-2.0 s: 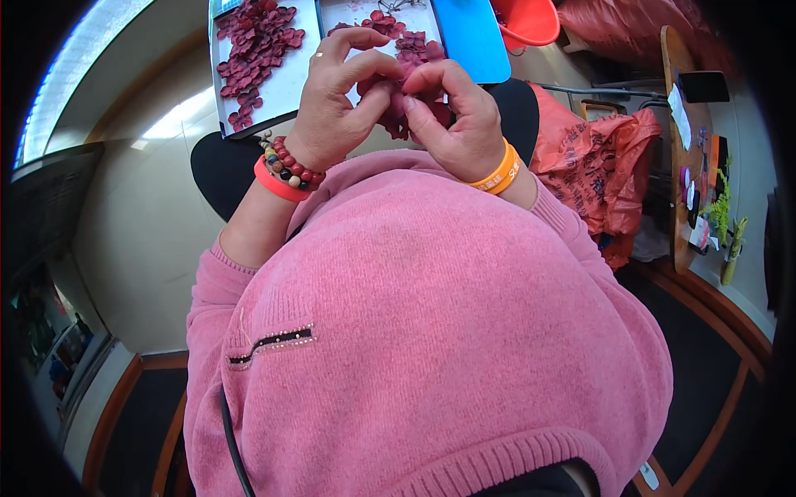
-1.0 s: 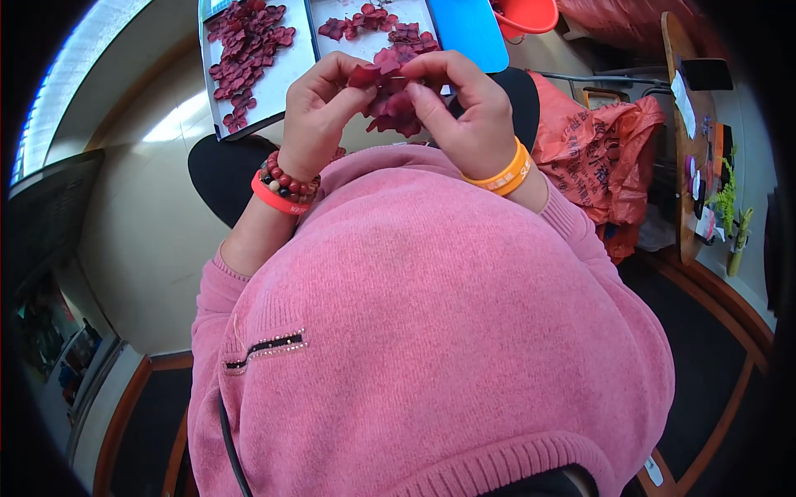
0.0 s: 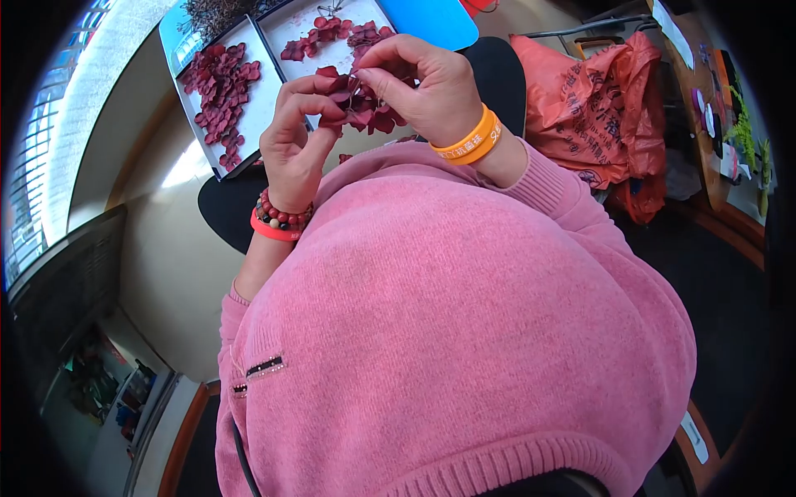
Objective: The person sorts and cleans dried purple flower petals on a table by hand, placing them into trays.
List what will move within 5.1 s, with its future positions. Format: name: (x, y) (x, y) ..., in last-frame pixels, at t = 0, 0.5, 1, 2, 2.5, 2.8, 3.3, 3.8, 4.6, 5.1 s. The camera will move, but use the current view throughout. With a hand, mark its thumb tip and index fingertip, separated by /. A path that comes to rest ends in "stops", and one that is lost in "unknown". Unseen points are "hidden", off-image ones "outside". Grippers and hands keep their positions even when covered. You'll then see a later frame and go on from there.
purple flower cluster: (358, 102) (371, 92) (374, 71) (373, 61) stops
small brown branched stem: hidden hidden (330, 8) (330, 8) (330, 8) (329, 11) (303, 43) (299, 91) (319, 104) (315, 110)
left hand: (334, 125)/(340, 114) (345, 117)/(354, 103) (269, 137)/(265, 131) (227, 187)/(224, 188) (267, 150)/(264, 146) (258, 159)/(256, 155) (274, 86)/(265, 58) (299, 91)/(306, 86) (313, 112)/(308, 95) (312, 118)/(315, 107)
right hand: (366, 77)/(363, 65) (398, 72)/(393, 58) (396, 58)/(398, 50) (383, 10)/(390, 2) (333, 9)/(327, 6) (329, 15)/(327, 12) (312, 41)/(308, 37) (318, 101)/(299, 96) (325, 113)/(325, 112) (319, 115)/(315, 113)

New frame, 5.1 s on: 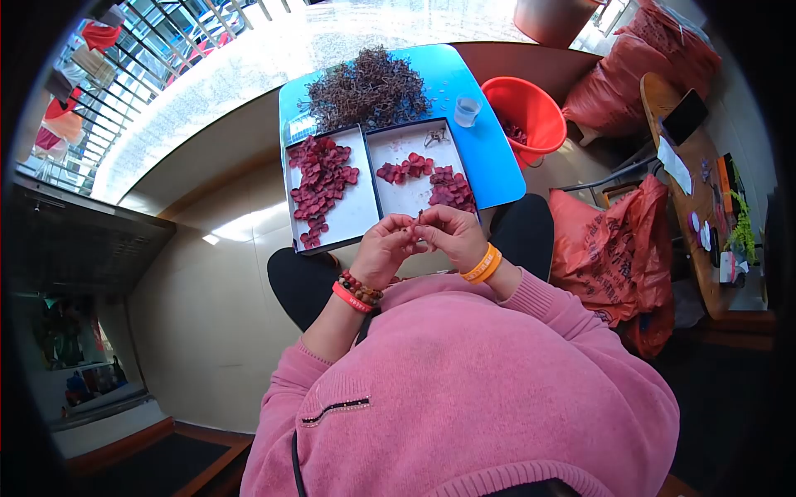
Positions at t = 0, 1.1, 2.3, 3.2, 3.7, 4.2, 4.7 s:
small brown branched stem: (417, 226) (415, 233) (420, 240) (440, 258) (454, 256) (437, 249) (444, 223)
small purple petal floret: hidden hidden hidden hidden hidden (426, 195) (417, 208)
left hand: (410, 231)/(414, 224) (411, 235)/(410, 234) (423, 242)/(434, 242) (435, 254)/(434, 267) (441, 200)/(428, 193) (425, 195)/(418, 189) (406, 207)/(404, 201)
right hand: (421, 230)/(418, 228) (416, 234)/(419, 238) (426, 235)/(423, 233) (439, 262)/(440, 261) (449, 256)/(452, 258) (436, 250)/(438, 251) (444, 211)/(444, 212)

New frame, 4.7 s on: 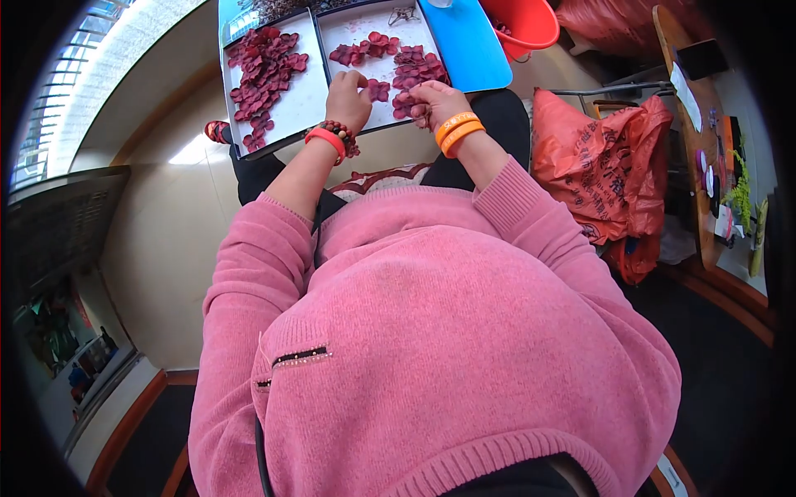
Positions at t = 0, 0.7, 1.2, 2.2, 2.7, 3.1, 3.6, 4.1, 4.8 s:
small brown branched stem: (412, 102) (398, 98) (415, 114) (422, 103) (408, 116) (405, 124) (416, 121) (415, 120) (404, 132)
small purple petal floret: (378, 91) (392, 97) (406, 109) (423, 90) (412, 93) (404, 97) (411, 96) (414, 105) (400, 104)
left hand: (364, 90)/(362, 83) (387, 89)/(381, 82) (404, 106)/(404, 104) (404, 104)/(411, 95) (393, 117)/(400, 104) (393, 123)/(396, 113) (404, 126)/(412, 112) (406, 115)/(406, 108) (396, 108)/(395, 101)
right hand: (412, 89)/(411, 91) (398, 98)/(401, 98) (412, 107)/(419, 108) (421, 96)/(426, 90) (412, 97)/(414, 94) (404, 102)/(406, 102) (420, 98)/(422, 98) (423, 93)/(421, 97) (406, 98)/(403, 104)

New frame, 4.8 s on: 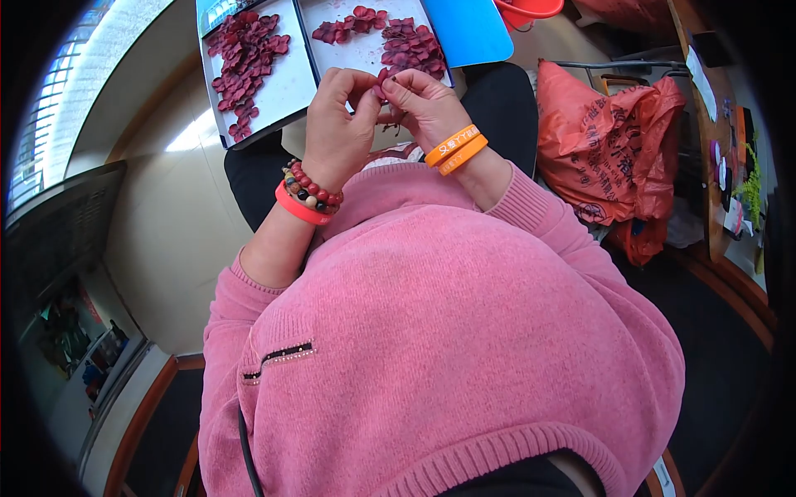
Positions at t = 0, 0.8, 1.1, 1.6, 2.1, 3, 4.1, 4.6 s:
small brown branched stem: (387, 118) (388, 121) (385, 126) (377, 135) (381, 138) (376, 143) (387, 120) (379, 120)
small purple petal floret: (382, 87) (383, 96) (381, 100) (378, 108) (375, 112) (380, 116) (386, 103) (367, 118)
left hand: (377, 92)/(375, 84) (373, 97)/(366, 93) (370, 97)/(373, 92) (373, 110)/(375, 105) (370, 115)/(367, 110) (371, 113)/(370, 108) (369, 101)/(371, 103) (339, 100)/(344, 90)
right hand: (387, 80)/(386, 87) (384, 102)/(383, 105) (380, 101)/(376, 103) (382, 110)/(374, 112) (376, 102)/(371, 119) (379, 104)/(376, 117) (398, 82)/(390, 96) (375, 105)/(373, 106)

